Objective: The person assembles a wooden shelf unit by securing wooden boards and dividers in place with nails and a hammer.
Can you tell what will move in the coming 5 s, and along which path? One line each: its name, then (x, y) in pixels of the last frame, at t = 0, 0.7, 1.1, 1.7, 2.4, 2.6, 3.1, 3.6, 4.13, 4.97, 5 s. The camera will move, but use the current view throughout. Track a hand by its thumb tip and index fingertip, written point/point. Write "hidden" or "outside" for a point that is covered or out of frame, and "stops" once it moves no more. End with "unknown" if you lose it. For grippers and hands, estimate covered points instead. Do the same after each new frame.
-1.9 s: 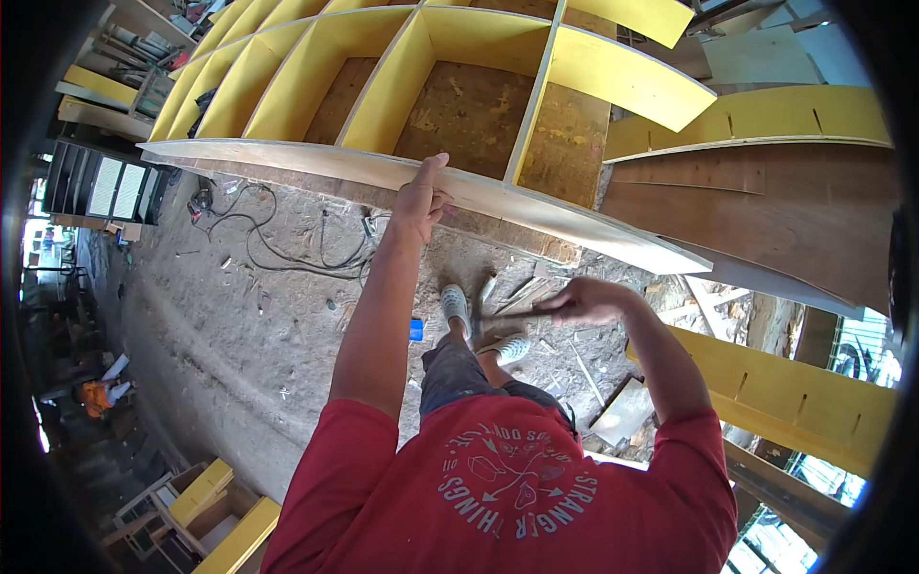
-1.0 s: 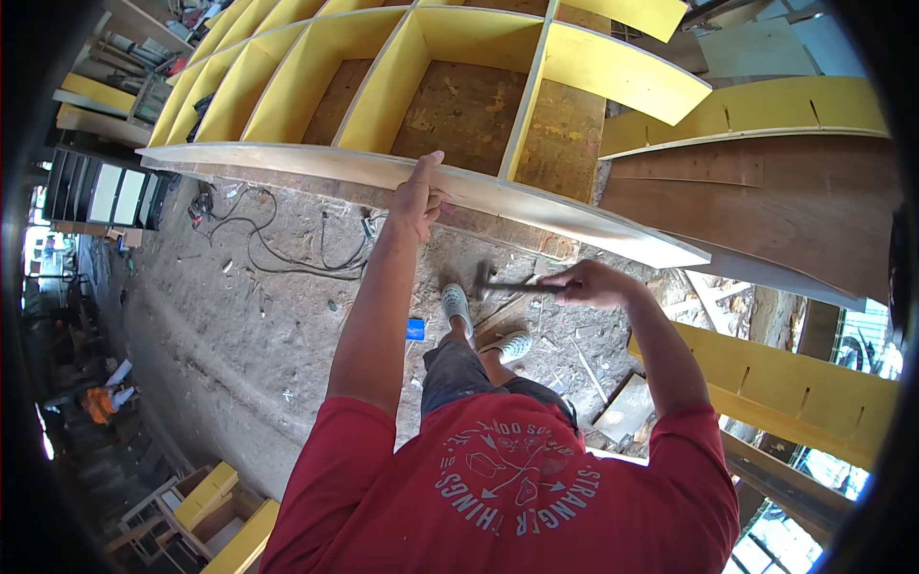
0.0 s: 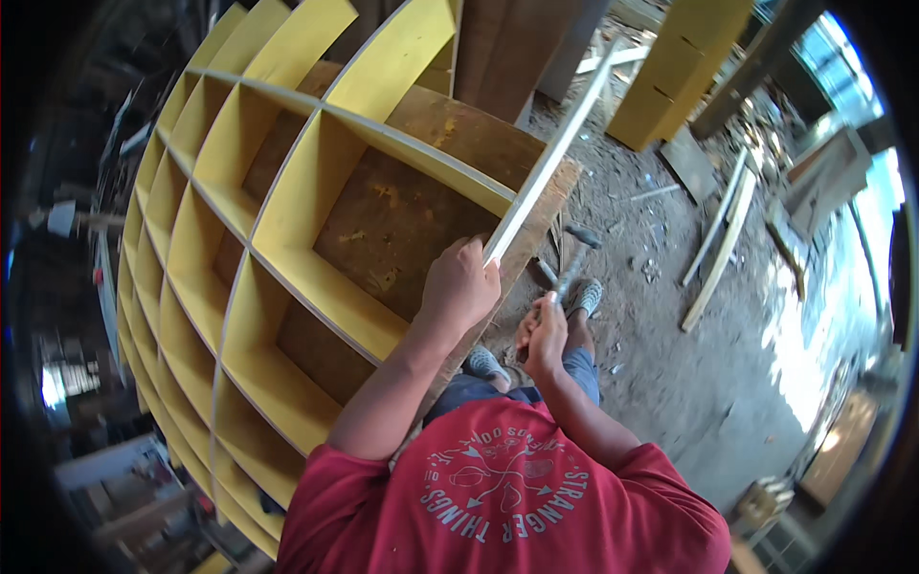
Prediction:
metal hammer: (570, 267) (533, 304) (522, 269) (523, 265) (518, 264) (588, 308) (547, 293) (539, 286) (531, 260) stops
left hand: (494, 261)/(483, 251) (488, 249)/(479, 236) (483, 250)/(476, 238) (484, 249)/(476, 236) (484, 246)/(472, 233) (487, 248)/(476, 237) (482, 249)/(472, 239) stops
right hand: (554, 295)/(536, 307) (526, 300)/(506, 305) (499, 287)/(482, 299) (516, 291)/(495, 297) (488, 286)/(477, 298) (541, 301)/(521, 298) (521, 305)/(501, 307) (509, 301)/(488, 309) (502, 286)/(484, 295) (506, 289)/(498, 298) (505, 291)/(498, 300)

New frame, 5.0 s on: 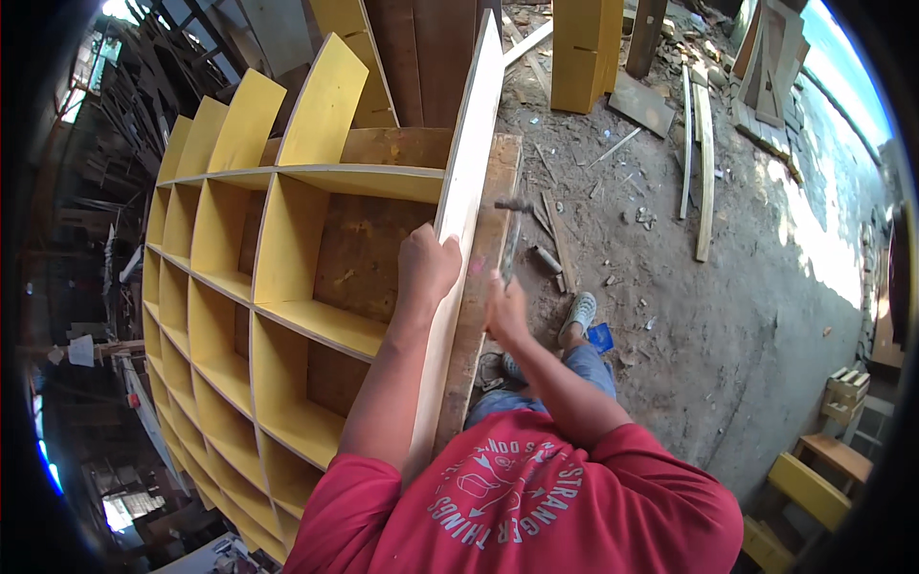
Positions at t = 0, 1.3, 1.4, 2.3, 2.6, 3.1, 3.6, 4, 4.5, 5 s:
metal hammer: (510, 241) (596, 176) (587, 168) (544, 179) (562, 184) (555, 185) (522, 188) (546, 148) (545, 166) (534, 186)
left hand: (455, 236)/(439, 238) (475, 245)/(439, 239) (473, 246)/(439, 239) (557, 299)/(545, 288) (547, 254)/(537, 251) (545, 179)/(539, 165) (556, 183)/(545, 184) (482, 212)/(484, 217) (479, 208)/(484, 214) (478, 205)/(483, 211)
right hand: (495, 272)/(493, 284) (592, 173)/(604, 176) (585, 171)/(597, 176) (567, 147)/(554, 135) (589, 168)/(576, 153) (575, 161)/(554, 160) (554, 159)/(544, 152) (573, 119)/(562, 112) (569, 136)/(555, 136) (546, 146)/(534, 153)

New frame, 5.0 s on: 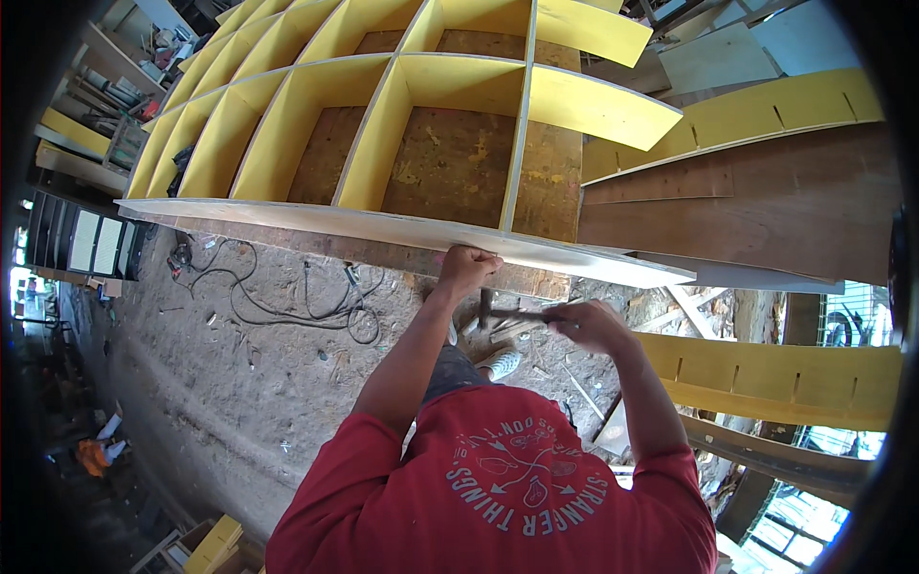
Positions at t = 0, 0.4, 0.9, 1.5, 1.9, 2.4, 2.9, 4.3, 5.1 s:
metal hammer: (514, 314) (512, 306) (520, 298) (518, 294) (513, 319) (511, 355) (511, 340) (516, 350) (517, 292)
left hand: (502, 261)/(497, 265) (502, 259)/(499, 261) (493, 250)/(486, 257) (444, 208)/(444, 222) stops
right hand: (552, 327)/(548, 315) (552, 318)/(548, 307) (555, 321)/(550, 308) (557, 305)/(551, 294) (554, 327)/(546, 318) (548, 353)/(538, 343) (550, 342)/(538, 332) (552, 341)/(545, 329) (557, 311)/(549, 298)

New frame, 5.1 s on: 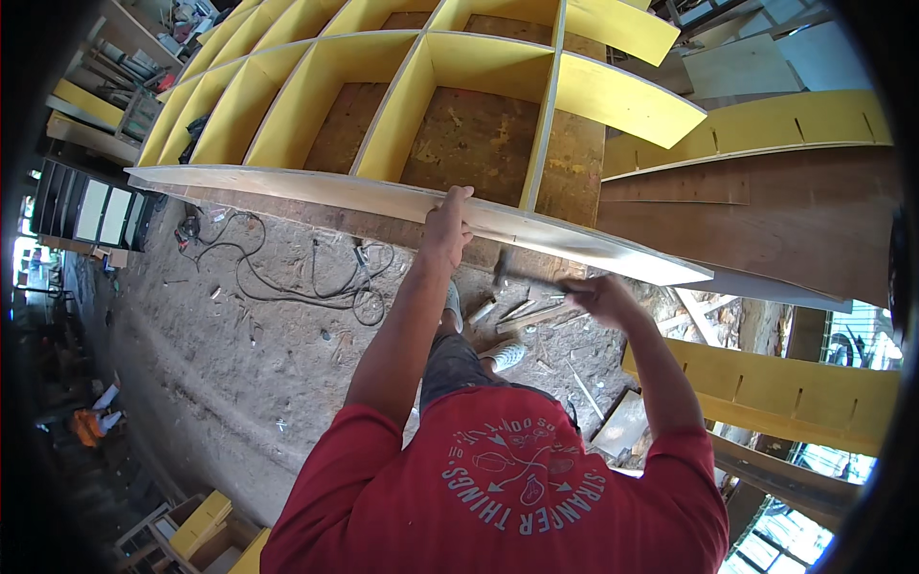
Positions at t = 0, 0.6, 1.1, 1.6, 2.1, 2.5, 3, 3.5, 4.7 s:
metal hammer: (531, 280) (536, 264) (527, 333) (537, 274) (525, 336) (543, 269) (544, 283) (546, 310) (671, 227)
left hand: (466, 189)/(463, 205) (465, 186)/(462, 200) (463, 188)/(459, 203) (465, 189)/(463, 204) (466, 191)/(464, 206) (469, 192)/(466, 208) (474, 218)/(470, 227) (467, 255)/(483, 269) (597, 378)/(597, 370)
right hand: (571, 301)/(564, 288) (574, 284)/(571, 266) (568, 319)/(559, 309) (571, 294)/(565, 281) (566, 333)/(557, 320) (579, 285)/(573, 270) (584, 299)/(580, 281) (572, 335)/(577, 322) (653, 280)/(654, 264)

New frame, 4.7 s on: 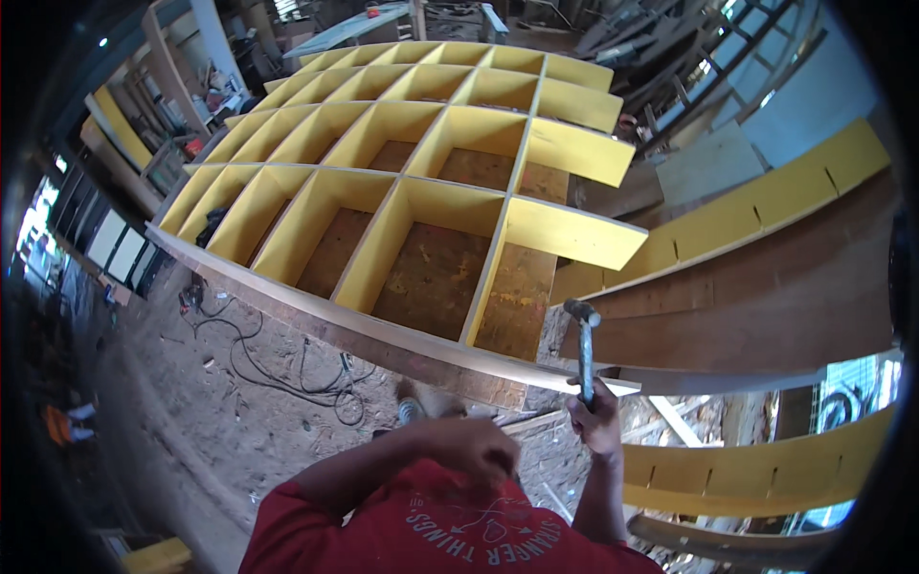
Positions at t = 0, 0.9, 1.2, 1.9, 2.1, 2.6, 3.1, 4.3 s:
metal hammer: (586, 352) (269, 324) (210, 295) (133, 286) (126, 278) (134, 250) (131, 235) (118, 221)
left hand: (501, 479)/(504, 473) (261, 480)/(262, 476) (195, 425)/(196, 422) (129, 291)/(132, 283) (127, 275)/(131, 273) (133, 253)/(134, 256) (131, 240)/(132, 243) (120, 231)/(123, 231)
right hand: (567, 400)/(570, 385) (263, 363)/(272, 358) (206, 326)/(211, 324) (135, 298)/(139, 293) (129, 292)/(134, 283) (154, 221)/(156, 219) (129, 229)/(135, 228) (113, 212)/(114, 215)

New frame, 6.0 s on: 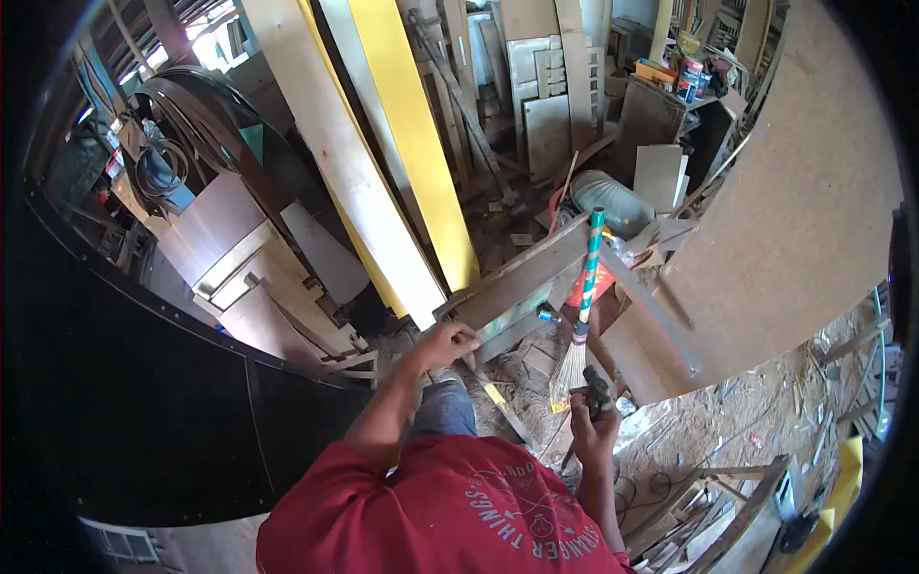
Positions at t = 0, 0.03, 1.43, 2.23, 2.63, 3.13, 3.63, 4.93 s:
metal hammer: (595, 395) (593, 389) (465, 226) (457, 212) (466, 223) (528, 304) (633, 435) outside
long yellow plank: (414, 136) (414, 136) (403, 71) (403, 79) (385, 70) (385, 70) hidden hidden
left hand: (478, 344)/(475, 336) (474, 337)/(471, 330) (418, 107)/(411, 104) (398, 115)/(383, 111) (396, 144)/(384, 135) (484, 294)/(486, 281) (575, 369)/(585, 361) outside
right hand: (575, 396)/(572, 395) (574, 391)/(572, 389) (448, 227)/(466, 234) (445, 214)/(457, 217) (452, 222)/(461, 223) (514, 303)/(520, 315) (624, 426)/(627, 427) outside

